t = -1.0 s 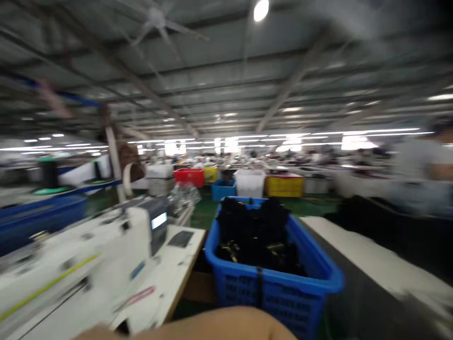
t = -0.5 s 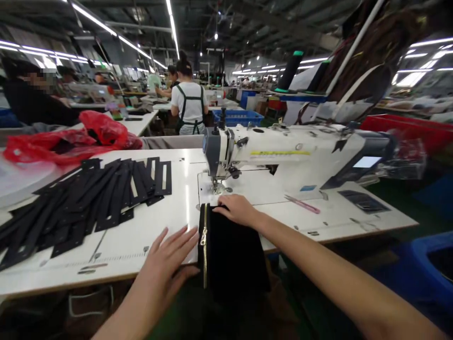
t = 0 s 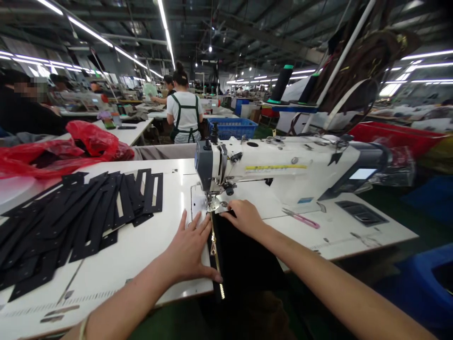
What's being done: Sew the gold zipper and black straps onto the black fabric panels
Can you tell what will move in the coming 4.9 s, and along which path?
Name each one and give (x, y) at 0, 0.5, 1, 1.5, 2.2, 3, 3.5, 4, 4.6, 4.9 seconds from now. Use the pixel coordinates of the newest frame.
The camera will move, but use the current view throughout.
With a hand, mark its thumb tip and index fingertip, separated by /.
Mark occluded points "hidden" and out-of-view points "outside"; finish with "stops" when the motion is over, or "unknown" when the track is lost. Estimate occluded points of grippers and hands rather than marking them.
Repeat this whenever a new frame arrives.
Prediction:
black fabric panel with gold zipper: (245, 255) (247, 243) (240, 236) (243, 241) (242, 237) (240, 233) (242, 225) (244, 223) (239, 228) (239, 225)
black slotted strap: (155, 192) (155, 192) (155, 192) (178, 227) (186, 251) (217, 238) (210, 233) (209, 231) (215, 235) (216, 233)
left hand: (225, 284)/(214, 222) (228, 275)/(217, 217) (219, 258)/(212, 210) (196, 264)/(190, 238) (168, 279)/(187, 250) (210, 228)/(217, 222) (206, 228)/(213, 222) unknown
right hand: (224, 211)/(231, 209) (254, 206)/(255, 207) (223, 243)/(214, 222) (225, 240)/(215, 222) (226, 247)/(215, 242) (226, 236)/(212, 221) (216, 228)/(211, 211) (218, 223)/(213, 210) (226, 233)/(211, 215) (227, 232)/(211, 214)

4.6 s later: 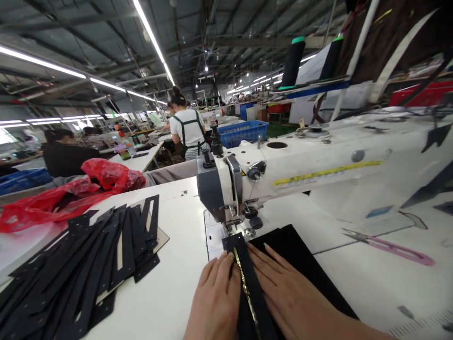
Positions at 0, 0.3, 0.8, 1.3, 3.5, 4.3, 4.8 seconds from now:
black fabric panel with gold zipper: (285, 283) (284, 278) (278, 255) (276, 248) (285, 257) (278, 252) (276, 253)
black slotted strap: (246, 288) (245, 282) (244, 260) (244, 250) (252, 262) (247, 258) (244, 258)
left hand: (233, 284)/(242, 266) (232, 283)/(242, 267) (233, 257)/(240, 245) (233, 257)/(239, 248) (229, 262)/(244, 247) (231, 256)/(237, 246) (230, 256)/(237, 246)
right hand: (264, 292)/(234, 263) (265, 289)/(235, 259) (258, 265)/(235, 245) (261, 256)/(239, 245) (253, 266)/(239, 238) (257, 264)/(232, 243) (256, 266)/(234, 246)

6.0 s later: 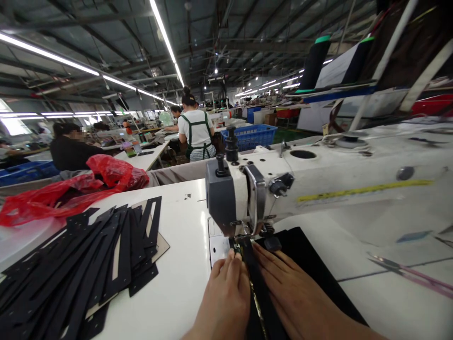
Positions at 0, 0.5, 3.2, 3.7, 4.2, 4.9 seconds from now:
black fabric panel with gold zipper: (294, 281) (290, 278) hidden hidden (291, 272) (302, 282)
black slotted strap: (256, 291) (255, 290) hidden hidden (256, 281) (254, 276)

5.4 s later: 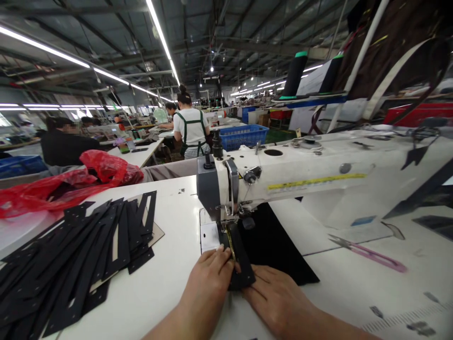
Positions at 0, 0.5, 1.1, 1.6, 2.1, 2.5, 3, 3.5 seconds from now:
black fabric panel with gold zipper: (268, 247) (264, 238) (261, 232) (262, 228) (260, 225) (259, 220) stops
black slotted strap: (235, 249) (233, 236) (230, 231) (230, 231) (230, 232) (225, 230) stops
left hand: (231, 268)/(238, 264) (224, 250)/(233, 249) (221, 252)/(231, 249) (224, 249)/(230, 248) (223, 245)/(227, 241) (221, 240)/(225, 244) (221, 239)/(225, 239) (219, 237)/(223, 238)
right hand: (247, 292)/(236, 289) (238, 266)/(231, 268) (241, 262)/(228, 259) (241, 261)/(225, 254) (240, 247)/(232, 247) (237, 234)/(224, 236) (235, 235)/(227, 237) (233, 234)/(228, 237)

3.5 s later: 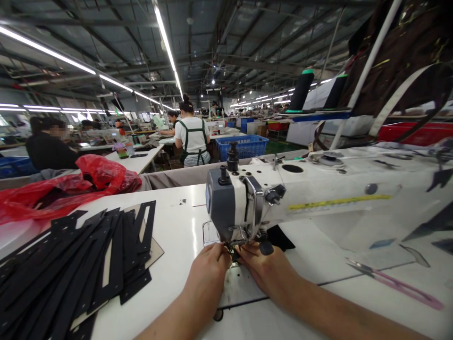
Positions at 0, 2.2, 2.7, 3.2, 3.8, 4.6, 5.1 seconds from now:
black fabric panel with gold zipper: (275, 237) (282, 280) (296, 305) (300, 303) (292, 306) (289, 298) (290, 298)
black slotted strap: (235, 249) (276, 260) (268, 255) (269, 251) (275, 247) (274, 245) (275, 243)
left hand: (228, 259)/(232, 260) outside/(298, 314) outside/(317, 308) (233, 270)/(237, 266) (229, 262)/(234, 266) (231, 265)/(235, 265) (230, 260)/(234, 262)

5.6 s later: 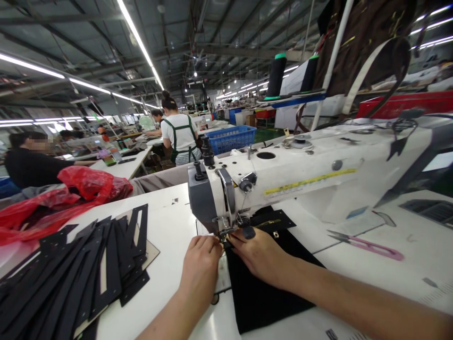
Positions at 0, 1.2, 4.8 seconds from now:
black fabric panel with gold zipper: (273, 274) (243, 316) (261, 250)
black slotted strap: (259, 227) (235, 290) (234, 261)
left hand: (219, 248)/(224, 250) (209, 290)/(223, 285) (222, 268)/(227, 265)
right hand: (237, 246)/(228, 243) (278, 325)/(269, 329) (261, 238)/(254, 236)

